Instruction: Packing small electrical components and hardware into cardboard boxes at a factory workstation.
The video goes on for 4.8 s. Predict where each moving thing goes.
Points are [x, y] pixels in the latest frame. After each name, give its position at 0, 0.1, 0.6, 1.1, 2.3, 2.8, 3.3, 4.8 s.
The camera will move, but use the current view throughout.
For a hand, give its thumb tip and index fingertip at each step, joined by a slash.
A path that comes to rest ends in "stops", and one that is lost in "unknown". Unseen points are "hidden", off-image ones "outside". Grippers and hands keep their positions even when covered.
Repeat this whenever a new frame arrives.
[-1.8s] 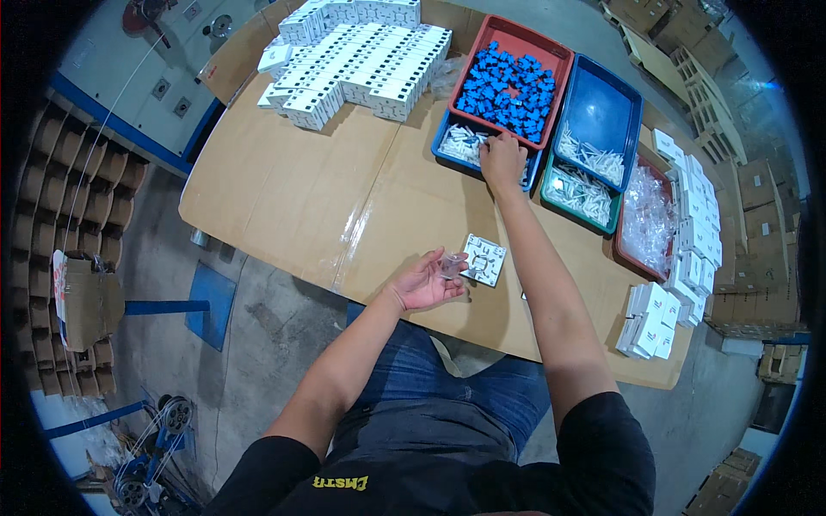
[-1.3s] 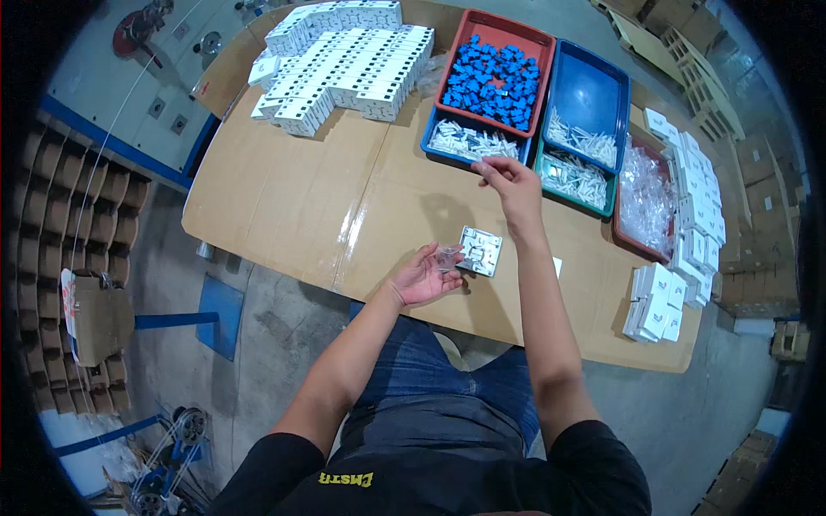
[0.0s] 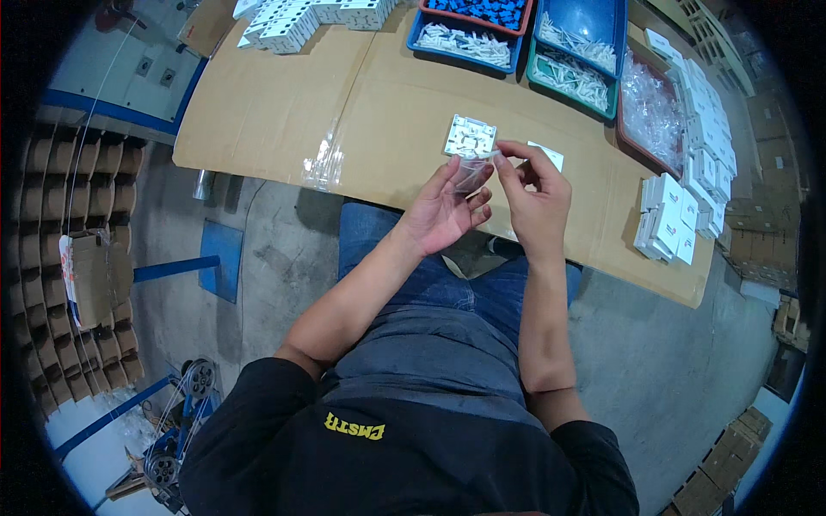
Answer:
small clear plastic bag: [472, 174] [474, 176] [474, 180] [467, 186] [487, 190] [476, 178] [482, 192] [479, 188]
white plastic wall plug: [490, 155] [488, 158] [474, 160] hidden [480, 201] [473, 190] [477, 201] [472, 195]
small metal screw: hidden hidden hidden hidden hidden hidden [578, 56] [535, 124]
left hand: [447, 155]/[482, 161] [454, 160]/[485, 168] [460, 160]/[485, 173] [462, 160]/[488, 175] [473, 158]/[504, 182] [463, 159]/[495, 172] [474, 169]/[501, 192] [470, 169]/[499, 190]
right hand: [498, 161]/[500, 150] [497, 164]/[501, 154] [493, 169]/[486, 158] [480, 180]/[475, 156] [496, 167]/[494, 151] [536, 123]/[534, 120] [579, 56]/[577, 52] [546, 124]/[538, 119]

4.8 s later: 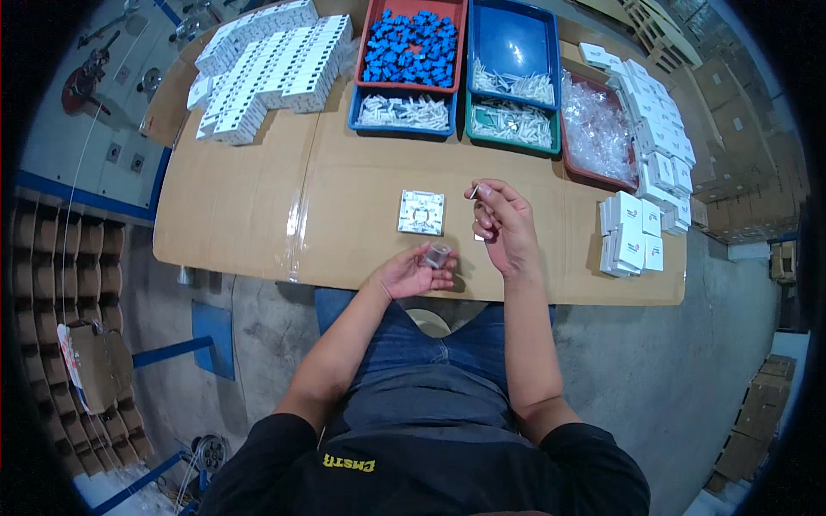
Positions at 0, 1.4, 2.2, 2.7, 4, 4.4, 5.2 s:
small metal screw: [474, 192] [445, 227] hidden hidden hidden hidden hidden
white plastic wall plug: hidden hidden [519, 130] [526, 113] [457, 225] [449, 236] hidden
right hand: [484, 190]/[476, 185] [460, 229]/[453, 223] [516, 132]/[525, 128] [526, 116]/[533, 116] [461, 230]/[460, 221] [455, 240]/[455, 232] [448, 254]/[444, 247]

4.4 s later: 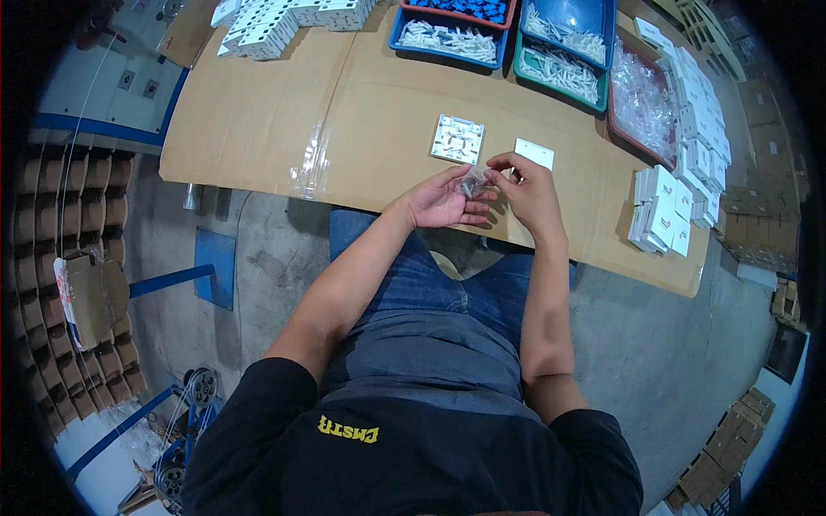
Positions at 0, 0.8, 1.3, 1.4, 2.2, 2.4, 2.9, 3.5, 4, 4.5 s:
small clear plastic bag: [472, 182] [468, 198] [475, 187] [473, 189] [478, 197] [481, 197] [473, 198] [474, 188] [472, 189] [483, 186]
small metal screw: hidden hidden hidden hidden [444, 46] [453, 36] [484, 90] [498, 174] hidden hidden
left hand: [465, 163]/[492, 181] [464, 165]/[491, 184] [465, 166]/[491, 184] [469, 166]/[497, 187] [475, 172]/[503, 193] [479, 174]/[506, 195] [466, 174]/[498, 193] [461, 167]/[493, 179] [461, 170]/[487, 181] [478, 182]/[489, 186]
right hand: [490, 174]/[492, 166] [481, 188]/[478, 180] [487, 167]/[487, 163] [488, 146]/[489, 143] [448, 51]/[449, 50] [454, 34]/[454, 36] [500, 99]/[486, 91] [505, 178]/[505, 173] [484, 187]/[488, 181] [495, 189]/[501, 186]

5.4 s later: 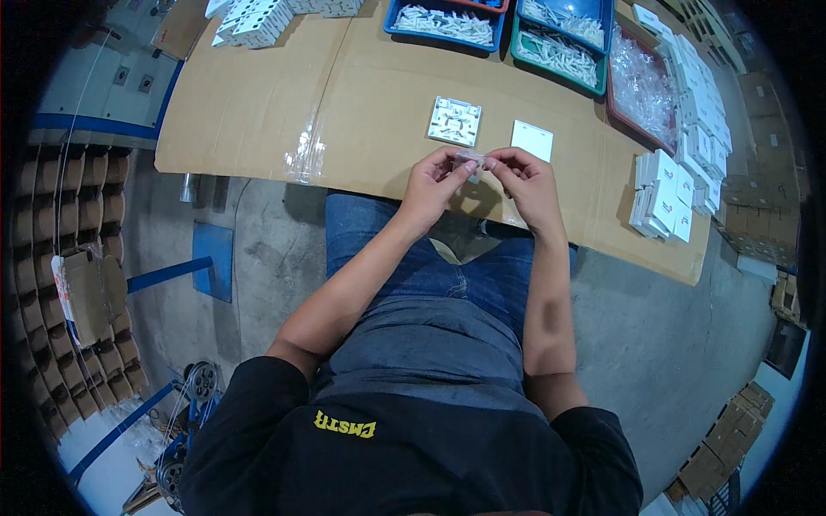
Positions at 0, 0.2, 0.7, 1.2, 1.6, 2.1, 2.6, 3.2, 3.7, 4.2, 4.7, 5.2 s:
small clear plastic bag: [472, 165] [472, 165] [472, 170] [468, 172] [468, 171] [467, 173] [469, 176] [468, 169] [460, 175] [451, 125] stops
left hand: [471, 163]/[473, 160] [463, 156]/[467, 152] [463, 158]/[465, 155] [462, 160]/[463, 157] [463, 159]/[462, 157] [465, 163]/[466, 157] [463, 163]/[465, 160] [440, 158]/[460, 165] [447, 162]/[457, 173] [442, 128]/[443, 115] [441, 125]/[444, 116] [442, 119]/[440, 111]
right hand: [489, 165]/[488, 157] [489, 163]/[485, 161] [488, 160]/[487, 159] [484, 164]/[481, 161] [481, 162]/[480, 159] [478, 163]/[476, 160] [479, 163]/[477, 163] [487, 163]/[479, 159] [471, 171]/[469, 170] [467, 126]/[466, 121] stops

